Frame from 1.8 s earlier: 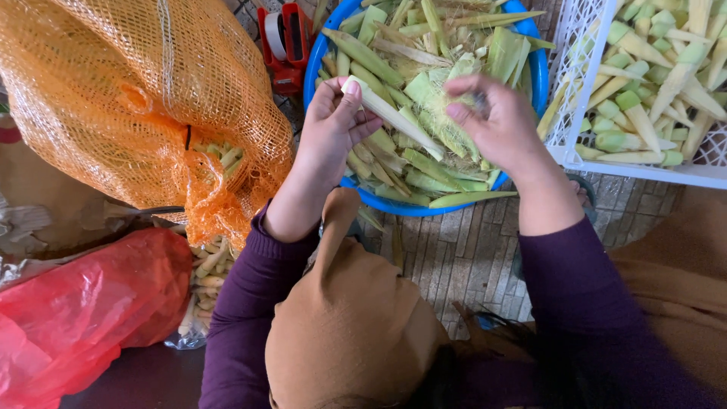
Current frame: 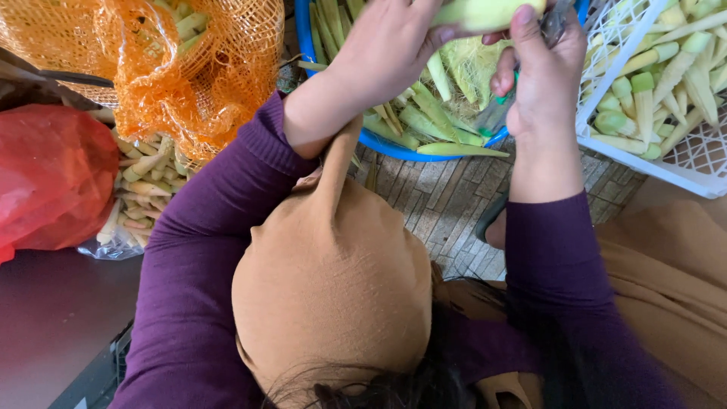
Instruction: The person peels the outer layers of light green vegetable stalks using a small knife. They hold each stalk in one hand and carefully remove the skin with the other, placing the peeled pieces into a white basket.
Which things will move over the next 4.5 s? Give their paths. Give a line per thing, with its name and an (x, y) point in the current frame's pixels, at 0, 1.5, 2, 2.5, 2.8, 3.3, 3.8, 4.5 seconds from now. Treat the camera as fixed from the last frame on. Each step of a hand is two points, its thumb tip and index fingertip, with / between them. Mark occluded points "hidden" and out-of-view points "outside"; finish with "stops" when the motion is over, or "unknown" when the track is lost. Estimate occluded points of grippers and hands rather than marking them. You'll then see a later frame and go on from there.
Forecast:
utility knife with green-tipped handle: (500, 105) (478, 51) (505, 94) (482, 53) (497, 48) (492, 56) (487, 63) (502, 53)
long baby corn: (483, 14) (451, 40) (420, 32) (441, 52) (451, 53) (415, 56) (428, 51) (462, 16)
left hand: (451, 34)/(445, 8) (460, 37)/(444, 45) outside/(422, 7) (439, 3)/(469, 1) (453, 38)/(463, 1) (425, 14)/(449, 22) (445, 23)/(455, 54) (470, 32)/outside
right hand: (523, 5)/(517, 8) (474, 45)/(472, 28) (517, 24)/(513, 18) (442, 43)/(451, 36) (460, 40)/(479, 52) (548, 20)/outside (483, 42)/outside (496, 32)/outside

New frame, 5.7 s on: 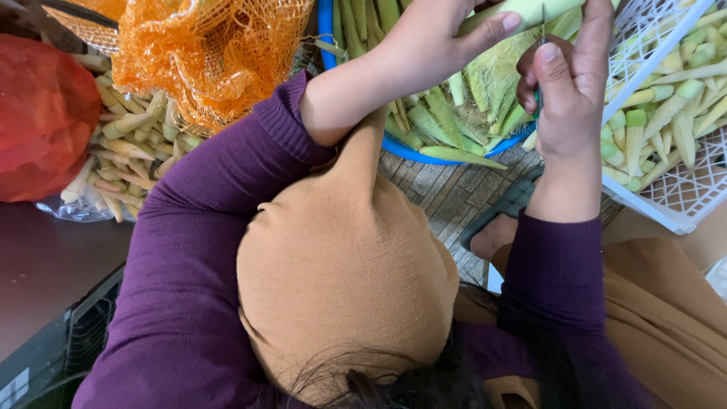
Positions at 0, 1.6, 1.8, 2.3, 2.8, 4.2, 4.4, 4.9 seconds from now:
utility knife with green-tipped handle: (540, 74) (540, 77) (533, 94) (518, 90) (503, 100) (526, 65) (566, 46) (522, 42)
long baby corn: (511, 17) (509, 13) (443, 6) (487, 26) (488, 14) outside (504, 5) (480, 49)
left hand: (516, 22)/(510, 9) (502, 31)/outside outside (500, 1)/(494, 6) outside/(480, 18) outside outside outside
right hand: (543, 45)/outside (539, 43)/outside (542, 35)/outside (532, 25)/outside (497, 40)/(494, 3) (508, 57)/(501, 62) (548, 29)/outside (490, 34)/(485, 45)

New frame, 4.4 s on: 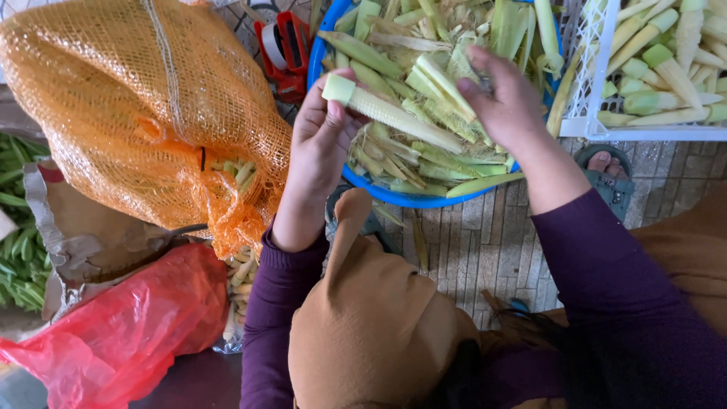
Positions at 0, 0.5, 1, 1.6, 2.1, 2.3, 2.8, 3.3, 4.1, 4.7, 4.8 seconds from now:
utility knife with green-tipped handle: (485, 82) (437, 108) (478, 90) (419, 151) (466, 98) (427, 118) (461, 95) (456, 93) (450, 131) (422, 121) (440, 109)
long baby corn: (389, 112) (406, 132) (395, 143) (373, 131) (374, 116) (374, 111) (386, 121) (401, 133) (367, 102) (378, 119) (374, 124)
left hand: (338, 104)/(349, 75) (364, 102)/(381, 79) (351, 106)/(369, 90) (334, 93)/(349, 80) (316, 93)/(330, 90) (313, 91)/(326, 94) (337, 95)/(345, 92) (361, 101)/(370, 94) (305, 92)/(310, 77) (337, 97)/(340, 98) (330, 98)/(333, 95)
right hand: (458, 83)/(465, 49) (409, 119)/(411, 126) (460, 100)/(479, 51) (400, 169)/(406, 167) (425, 115)/(443, 56) (416, 128)/(425, 125) (438, 108)/(432, 67) (430, 112)/(426, 85) (424, 131)/(411, 115) (409, 122)/(426, 125) (410, 125)/(419, 109)

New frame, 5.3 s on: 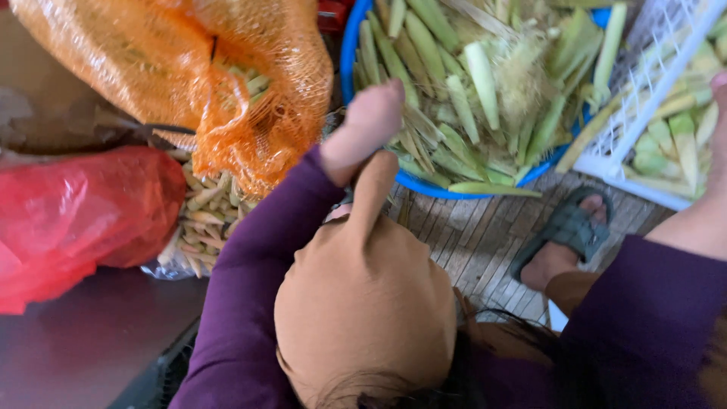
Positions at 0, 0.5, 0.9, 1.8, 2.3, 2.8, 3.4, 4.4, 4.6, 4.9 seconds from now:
utility knife with green-tipped handle: (502, 123) (495, 141) (500, 110) (517, 125) (486, 98) (491, 94) (537, 135) (506, 98) (514, 95) (558, 110)
short baby corn: hidden hidden hidden (449, 80) (455, 82) (470, 95) (462, 90) (468, 94) (464, 97) (439, 100)
left hand: (398, 102)/(399, 92) (421, 73)/(426, 45) (405, 35)/(416, 34) (458, 82)/(458, 87) (461, 80)/(460, 86) (478, 107)/(463, 99) (474, 117)/(469, 79) (453, 75)/(466, 68) (468, 90)/(466, 76) (450, 75)/(461, 82)
right hand: (705, 78)/(713, 81) (446, 126)/(435, 95) (499, 117)/(493, 79) (508, 91)/(501, 42) (495, 97)/(478, 58) (500, 93)/(485, 77) (546, 67)/(550, 66) (483, 93)/(489, 101) (489, 92)/(494, 98) (551, 69)/(559, 75)

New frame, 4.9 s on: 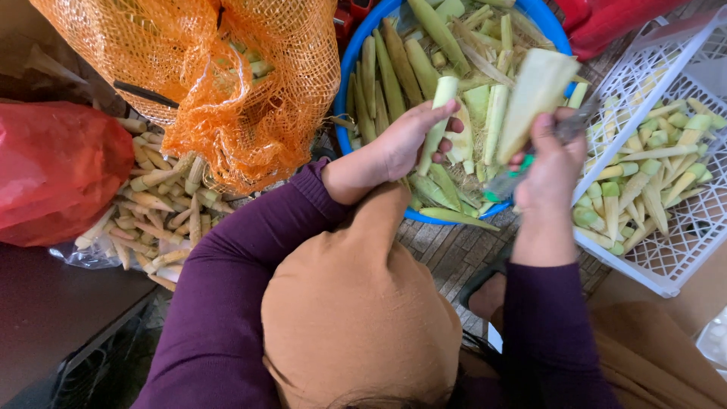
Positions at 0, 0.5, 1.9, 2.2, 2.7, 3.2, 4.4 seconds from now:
utility knife with green-tipped handle: (538, 153) (500, 153) (501, 149) (504, 149) (510, 153) (516, 157) (501, 168)
short baby corn: (437, 123) (463, 119) (480, 117) (484, 113) (492, 114) (496, 119) (469, 110)
left hand: (454, 102)/(460, 112) (467, 112)/(472, 136) (477, 113)/(473, 134) (482, 120)/(477, 120) (482, 115)/(481, 124) (490, 136)/(490, 109) (479, 112)/(476, 95)
right hand: (538, 117)/(543, 123) (500, 132)/(498, 93) (497, 132)/(508, 93) (503, 131)/(518, 86) (510, 133)/(522, 87) (516, 138)/(533, 94) (503, 125)/(496, 89)

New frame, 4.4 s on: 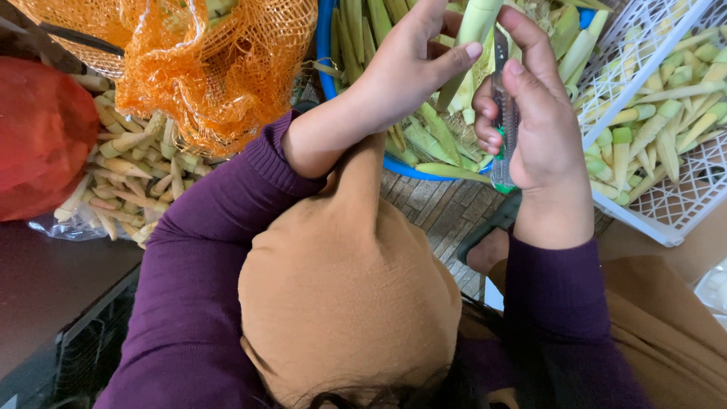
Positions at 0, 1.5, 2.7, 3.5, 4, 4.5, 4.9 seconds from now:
utility knife with green-tipped handle: (504, 114) hidden (477, 106) (495, 84) (541, 72) (558, 74) (494, 98)
short baby corn: (468, 43) hidden (445, 49) (451, 46) (462, 63) (463, 54) (458, 63)
left hand: (479, 46)/(476, 24) outside (444, 23)/(452, 8) (438, 2)/(439, 5) (456, 47)/(466, 30) (447, 34)/(468, 1) (445, 29)/(463, 13)
right hand: (508, 60)/(501, 14) (465, 106)/(449, 90) (464, 103)/(453, 107) (457, 91)/(464, 78) (511, 66)/(508, 60) (540, 55)/(540, 16) (461, 79)/(466, 85)

